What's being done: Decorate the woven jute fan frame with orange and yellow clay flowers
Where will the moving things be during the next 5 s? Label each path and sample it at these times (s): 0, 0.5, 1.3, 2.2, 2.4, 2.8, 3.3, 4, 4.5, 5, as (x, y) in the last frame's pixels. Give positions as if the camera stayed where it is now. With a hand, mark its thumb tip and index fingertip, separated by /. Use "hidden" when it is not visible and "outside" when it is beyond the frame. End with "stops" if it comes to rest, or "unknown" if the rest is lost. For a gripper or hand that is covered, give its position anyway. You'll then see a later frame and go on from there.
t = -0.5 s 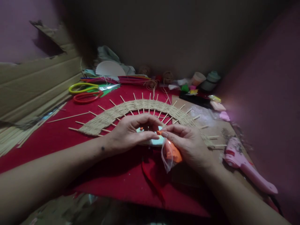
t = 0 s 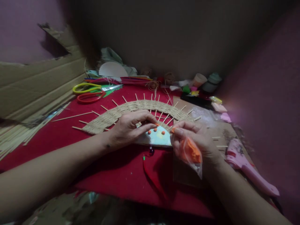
bag of orange clay: (192, 154) (169, 155) (185, 146) (188, 143) (188, 144) (188, 142) stops
small orange clay petal: (157, 124) (160, 133) hidden (150, 121) (152, 122) (156, 126) hidden hidden hidden hidden
left hand: (155, 126)/(158, 127) (158, 133)/(161, 133) (155, 123)/(160, 118) (155, 126)/(154, 123) (153, 121)/(150, 126) (156, 123)/(156, 127) (158, 133)/(159, 132) (159, 137)/(159, 137) (159, 136)/(158, 137) (159, 134)/(160, 134)
right hand: (172, 129)/(173, 132) (161, 135)/(159, 136) (172, 127)/(172, 129) (174, 125)/(174, 127) stops

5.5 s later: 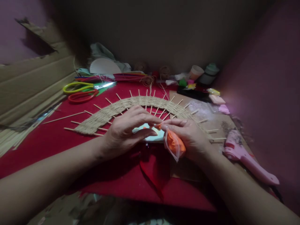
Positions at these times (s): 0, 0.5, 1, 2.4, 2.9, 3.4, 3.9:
bag of orange clay: (174, 144) (179, 150) (173, 151) (177, 138) (171, 135) (167, 138) (165, 143)
small orange clay petal: hidden hidden hidden (152, 117) (158, 130) hidden hidden
left hand: (156, 133)/(163, 124) (153, 126)/(157, 126) (158, 135)/(159, 134) (149, 119)/(151, 119) (157, 131)/(164, 128) (158, 136)/(165, 137) (162, 141)/(162, 147)
right hand: (161, 127)/(159, 126) (161, 127)/(157, 130) (158, 132)/(163, 138) (166, 119)/(164, 123) (167, 116)/(166, 123) (165, 118)/(163, 124) (163, 122)/(160, 127)

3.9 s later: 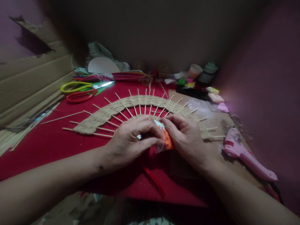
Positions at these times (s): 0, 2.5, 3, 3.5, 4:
bag of orange clay: (165, 141) (199, 106) stops
right hand: (163, 120)/(160, 126) (184, 76)/(186, 74) (190, 76)/(195, 76) (190, 77)/(195, 76) (190, 80)/(192, 79)

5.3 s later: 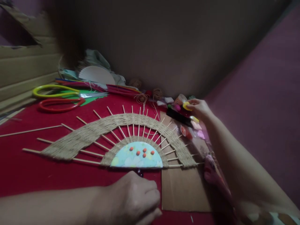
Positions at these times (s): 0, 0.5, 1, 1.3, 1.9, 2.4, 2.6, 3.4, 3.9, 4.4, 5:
bag of yellow clay: hidden (177, 148) (177, 176) (180, 184) (180, 195) (170, 196) stops
small orange clay petal: (131, 149) (131, 149) (131, 149) (131, 149) (131, 149) (131, 146) (131, 145) (137, 138) (148, 127) (150, 123) (95, 129)
left hand: (156, 208)/(150, 215) (161, 216)/(153, 215) (161, 182)/(158, 189) (162, 214)/(160, 215) (69, 136)/(67, 138) (16, 161)/(15, 152) (2, 169)/(4, 156) (47, 154)/(56, 148) (71, 135)/(72, 133) unknown

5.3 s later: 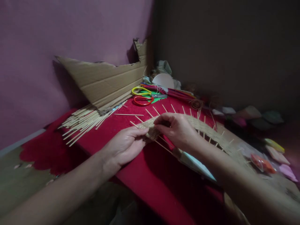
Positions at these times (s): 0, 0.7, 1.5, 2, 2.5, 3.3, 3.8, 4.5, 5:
small orange clay petal: (205, 158) (205, 158) (205, 158) (204, 157) (158, 127) (155, 127) (158, 129) stops
right hand: (157, 127)/(154, 127) (155, 128)/(150, 132) (189, 131)/(180, 133) (208, 157)/(206, 161) (162, 127)/(159, 128) (160, 131)/(153, 130) (166, 133)/(155, 128) (218, 164)/(215, 166) (214, 158)/(211, 161)

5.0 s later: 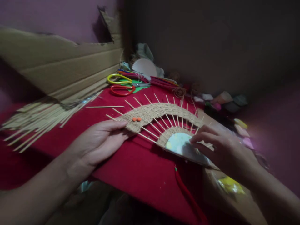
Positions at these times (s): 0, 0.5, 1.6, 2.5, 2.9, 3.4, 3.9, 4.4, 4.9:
woven jute fan frame: (174, 111) (178, 113) (175, 110) (184, 114) (183, 113) (182, 113) (178, 114) stops
small orange clay petal: (191, 141) (140, 115) (140, 115) (141, 115) (141, 117) (140, 118) (138, 122) hidden hidden
left hand: (130, 123)/(137, 112) (132, 126)/(140, 114) (131, 126)/(138, 114) (134, 126)/(139, 111) (134, 127)/(139, 115) (136, 116)/(142, 109) (109, 120)/(103, 102) (133, 139)/(141, 116) (137, 141)/(144, 119)
right hand: (193, 141)/(191, 144) (143, 114)/(141, 116) (148, 116)/(138, 114) (156, 114)/(147, 109) (147, 114)/(141, 116) (148, 116)/(140, 117) (146, 120)/(139, 123) (142, 120)/(138, 123) (140, 119)/(138, 122)

